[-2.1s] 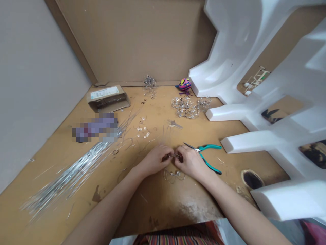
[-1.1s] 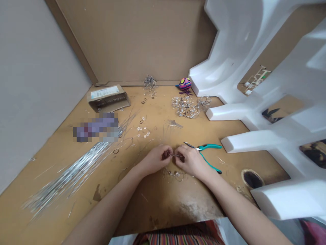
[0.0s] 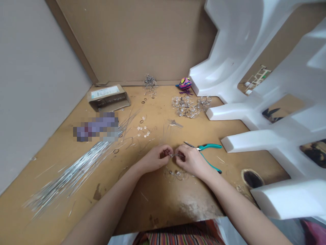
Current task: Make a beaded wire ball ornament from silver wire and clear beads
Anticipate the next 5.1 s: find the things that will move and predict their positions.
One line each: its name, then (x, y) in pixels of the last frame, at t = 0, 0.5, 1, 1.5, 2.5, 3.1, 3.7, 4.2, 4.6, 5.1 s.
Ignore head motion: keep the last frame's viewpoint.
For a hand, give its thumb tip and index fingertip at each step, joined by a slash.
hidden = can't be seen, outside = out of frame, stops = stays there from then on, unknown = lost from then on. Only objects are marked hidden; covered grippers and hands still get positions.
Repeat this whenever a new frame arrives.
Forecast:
beaded wire ring ornament: (176, 169) (176, 169) (175, 168) (174, 169) (178, 164) (174, 165) (173, 169) (179, 167) (179, 167) (176, 160)
left hand: (168, 158)/(173, 156) (167, 158)/(172, 157) (171, 157)/(174, 156) (169, 158)/(172, 159) (172, 154)/(174, 155) (172, 155)/(175, 151) (173, 157)/(176, 152) (175, 159)/(177, 156) (175, 154)/(176, 151) (171, 148)/(170, 148)
right hand: (179, 157)/(177, 157) (179, 157)/(176, 157) (178, 157)/(176, 157) (178, 157)/(177, 158) (184, 154)/(186, 152) (183, 156)/(180, 159) (181, 159)/(183, 163) (181, 154)/(180, 157) (175, 153)/(176, 156) (180, 156)/(180, 146)

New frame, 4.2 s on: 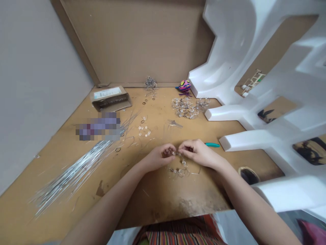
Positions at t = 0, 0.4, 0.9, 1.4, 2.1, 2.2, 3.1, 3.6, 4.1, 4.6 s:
beaded wire ring ornament: (179, 164) (179, 164) (176, 157) stops
left hand: (175, 157)/(177, 154) (175, 152)/(176, 149) (171, 146)/(170, 146) (173, 146)/(172, 146) (172, 148)/(176, 146) (171, 149)/(176, 146) (172, 149)/(172, 151) (172, 147)/(171, 149) (169, 151)/(170, 154) (170, 151)/(172, 152)
right hand: (181, 151)/(180, 154) (175, 151)/(176, 153) (180, 154)/(180, 144) (181, 156)/(178, 149) (182, 150)/(180, 150) (182, 151)/(180, 149) (181, 151)/(176, 151) (182, 152)/(177, 152) (182, 152)/(178, 152) (184, 151)/(180, 151)

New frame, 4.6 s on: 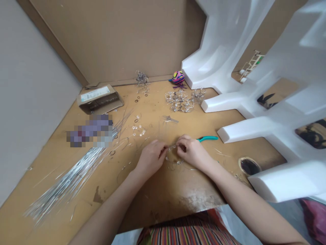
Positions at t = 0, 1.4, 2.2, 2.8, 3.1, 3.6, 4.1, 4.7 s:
left hand: (166, 149)/(168, 150) (168, 147)/(169, 148) (168, 148)/(169, 148) (170, 150)/(171, 151) (170, 148)/(171, 149) (167, 143)/(167, 147) stops
right hand: (181, 147)/(176, 149) (182, 147)/(177, 148) (182, 146)/(178, 147) (182, 147)/(178, 148) (181, 147)/(176, 149) (178, 149)/(174, 151) (177, 151)/(173, 153) (175, 152)/(172, 153)

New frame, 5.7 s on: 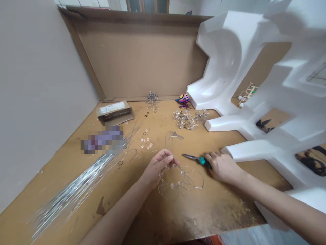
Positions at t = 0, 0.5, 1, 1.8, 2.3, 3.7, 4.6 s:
teal-handled needle-nose pliers: (202, 161) (204, 165) (203, 166) (204, 167) (204, 171) (201, 169) (197, 171)
left hand: (173, 157)/(171, 159) (174, 157)/(173, 160) (175, 158)/(174, 161) (176, 159)/(175, 162) stops
right hand: (212, 167)/(205, 157) (219, 172)/(211, 167) (220, 173)/(212, 168) (222, 174)/(214, 170) (224, 176)/(219, 175) (215, 173)/(210, 168) (210, 175)/(208, 173)

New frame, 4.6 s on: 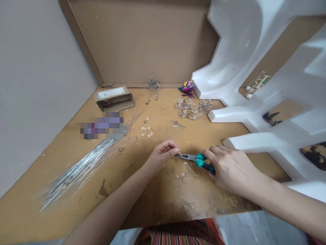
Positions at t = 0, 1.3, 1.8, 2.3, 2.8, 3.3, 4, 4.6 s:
teal-handled needle-nose pliers: (199, 160) (200, 158) (201, 157) (208, 154) (214, 151) (204, 149) (202, 146) (210, 140)
beaded wire ring ornament: (178, 170) (166, 180) (169, 178) (167, 176) (166, 173) (173, 164) (180, 158) (182, 163)
left hand: (179, 150)/(178, 151) (175, 156)/(176, 158) (177, 158)/(178, 159) (173, 154)/(173, 156) (167, 150)/(168, 152) (174, 147)/(173, 149) (176, 146)/(175, 149) (178, 153)/(177, 154)
right hand: (211, 164)/(209, 162) (222, 156)/(206, 152) (223, 155)/(213, 156) unknown

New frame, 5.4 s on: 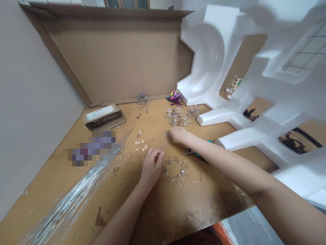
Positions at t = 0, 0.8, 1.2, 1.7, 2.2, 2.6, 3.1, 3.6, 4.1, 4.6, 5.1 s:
teal-handled needle-nose pliers: (197, 152) (197, 152) (197, 152) (197, 152) (197, 152) (197, 152) (197, 152) (196, 150) (200, 146) (197, 153) (197, 155)
left hand: (162, 152)/(163, 158) (162, 153)/(164, 158) (166, 153)/(169, 151) (169, 157)/(172, 161) (174, 158)/(173, 161) (174, 160)/(172, 164) (173, 159)/(173, 160) (173, 157)/(171, 160) (170, 158)/(169, 162) (172, 160)/(170, 165) (172, 162)/(171, 167)
right hand: (171, 139)/(171, 134) (182, 135)/(182, 134) (181, 142)/(178, 144) (179, 155)/(180, 159) (177, 161)/(177, 163) (177, 157)/(177, 162) (178, 160)/(179, 164) (205, 161)/(196, 143) (206, 150)/(201, 143) (203, 145)/(197, 142) (203, 147)/(198, 145)

